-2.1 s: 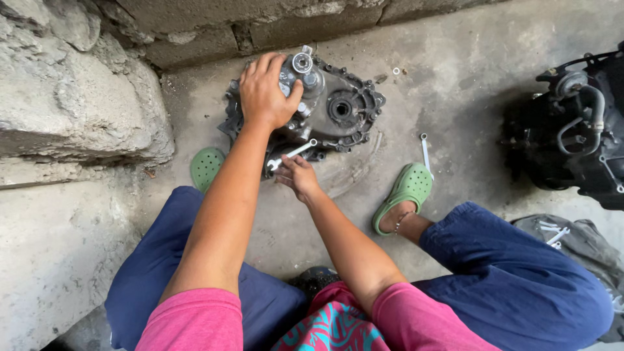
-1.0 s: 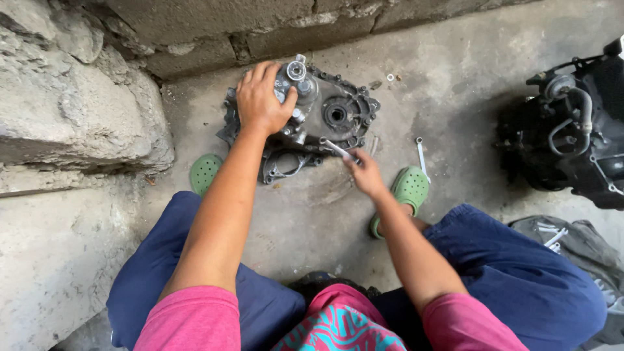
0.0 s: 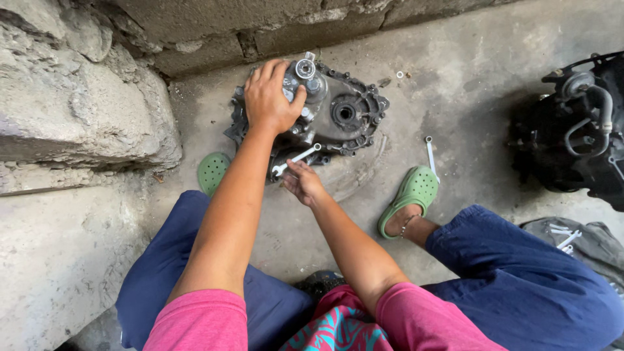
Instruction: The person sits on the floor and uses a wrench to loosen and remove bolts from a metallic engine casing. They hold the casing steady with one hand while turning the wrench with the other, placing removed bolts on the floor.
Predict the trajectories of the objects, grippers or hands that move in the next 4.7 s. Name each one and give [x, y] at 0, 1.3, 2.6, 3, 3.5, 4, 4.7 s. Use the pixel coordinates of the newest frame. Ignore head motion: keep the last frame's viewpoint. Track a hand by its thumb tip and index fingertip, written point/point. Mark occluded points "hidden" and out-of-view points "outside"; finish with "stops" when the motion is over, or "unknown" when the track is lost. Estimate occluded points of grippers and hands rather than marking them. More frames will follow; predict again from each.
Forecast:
silver combination wrench: [297, 159] [306, 169] [296, 157] [340, 148] [324, 169] [301, 160] [342, 157]
right hand: [287, 157]/[291, 162] [302, 173]/[292, 179] [299, 149]/[285, 150] [337, 153]/[347, 146] [320, 172]/[318, 170] [304, 152]/[298, 150] [340, 159]/[349, 159]

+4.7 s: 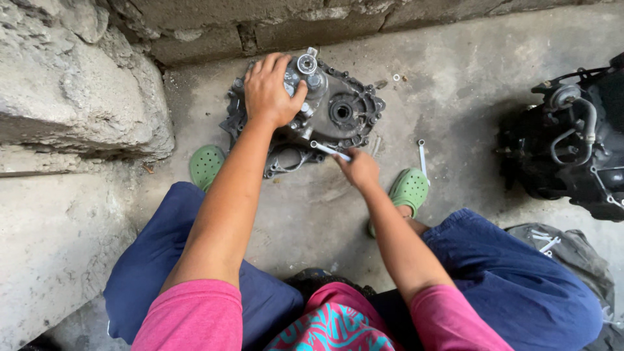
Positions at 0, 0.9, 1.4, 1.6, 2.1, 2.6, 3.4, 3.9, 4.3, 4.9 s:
silver combination wrench: [334, 153] [302, 167] [295, 149] [309, 164] [335, 142] [299, 167] [326, 154] [331, 158] [293, 162] [288, 151]
right hand: [333, 155]/[341, 155] [301, 168]/[298, 166] [291, 145]/[288, 147] [305, 164]/[302, 167] [338, 145]/[341, 142] [299, 165]/[292, 167] [325, 157]/[324, 162] [331, 161]/[324, 162] [287, 160]/[286, 161] [283, 145]/[279, 146]

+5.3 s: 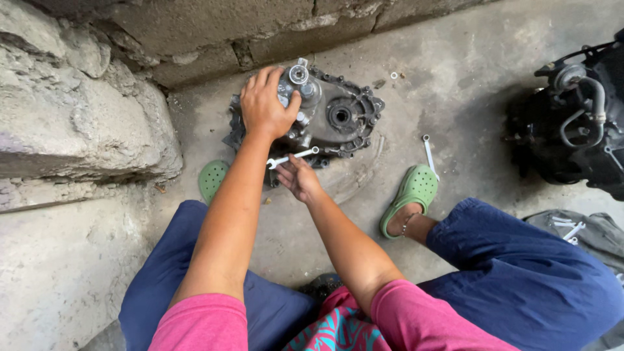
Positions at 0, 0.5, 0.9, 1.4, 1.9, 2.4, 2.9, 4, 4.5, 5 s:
silver combination wrench: [293, 157] [328, 163] [339, 152] [298, 165] [327, 170] [333, 160] [299, 167] [336, 176] [323, 164] [365, 150]
right hand: [289, 150]/[285, 153] [328, 159]/[326, 162] [338, 154]/[341, 152] [298, 158]/[296, 159] [323, 165]/[321, 167] [331, 161]/[335, 160] [298, 161]/[298, 165] [336, 171]/[335, 169] [323, 159]/[319, 158] [368, 154]/[366, 147]

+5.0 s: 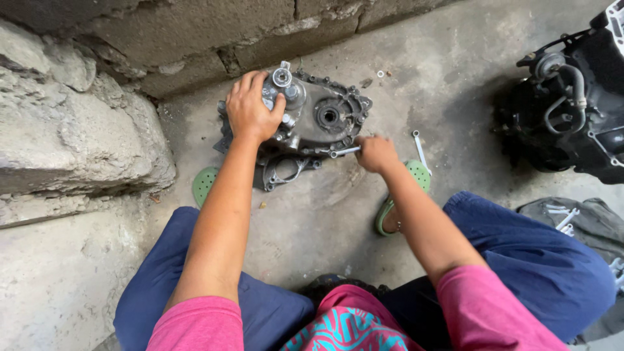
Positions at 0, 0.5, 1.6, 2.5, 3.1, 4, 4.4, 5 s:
silver combination wrench: [355, 149] [335, 170] [313, 159] [357, 127] [313, 163] [348, 169] [360, 132] [315, 165]
right hand: [359, 152]/[356, 146] [333, 166]/[331, 159] [315, 152]/[306, 149] [356, 133]/[355, 130] [313, 158]/[309, 158] [344, 169]/[344, 173] [361, 137]/[362, 129] [315, 158]/[312, 157]

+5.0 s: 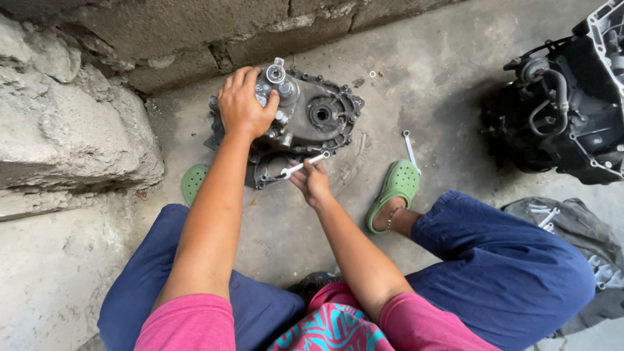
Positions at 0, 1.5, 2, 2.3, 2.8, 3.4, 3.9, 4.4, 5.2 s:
silver combination wrench: [305, 164] [301, 174] [302, 165] [303, 159] [344, 162] [337, 160] [360, 158] [380, 120] [337, 157]
right hand: [306, 157]/[303, 156] [299, 173]/[299, 170] [302, 163]/[300, 158] [304, 155]/[301, 152] [345, 166]/[339, 165] [336, 158]/[330, 156] [355, 156]/[351, 164] [379, 125]/[379, 126] [333, 155]/[328, 160]

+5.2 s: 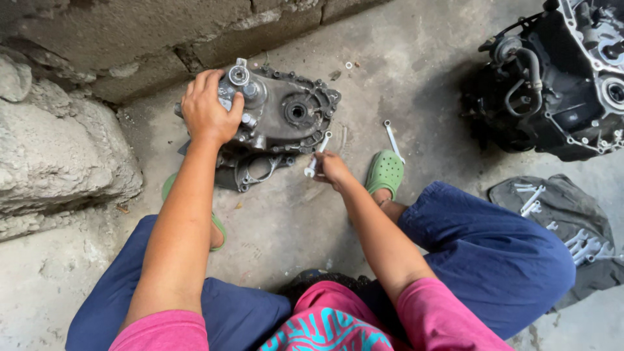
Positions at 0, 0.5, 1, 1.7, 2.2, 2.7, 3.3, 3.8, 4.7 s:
silver combination wrench: [319, 153] [346, 126] [323, 152] [338, 157] [338, 123] [311, 168] [324, 157] [340, 120] [333, 158]
right hand: [315, 151]/[310, 157] [347, 129]/[353, 122] [324, 155]/[320, 153] [338, 162]/[333, 163] [341, 119]/[339, 121] [317, 153]/[308, 161] [323, 142]/[315, 153] [335, 126]/[337, 116] [328, 151]/[325, 155]

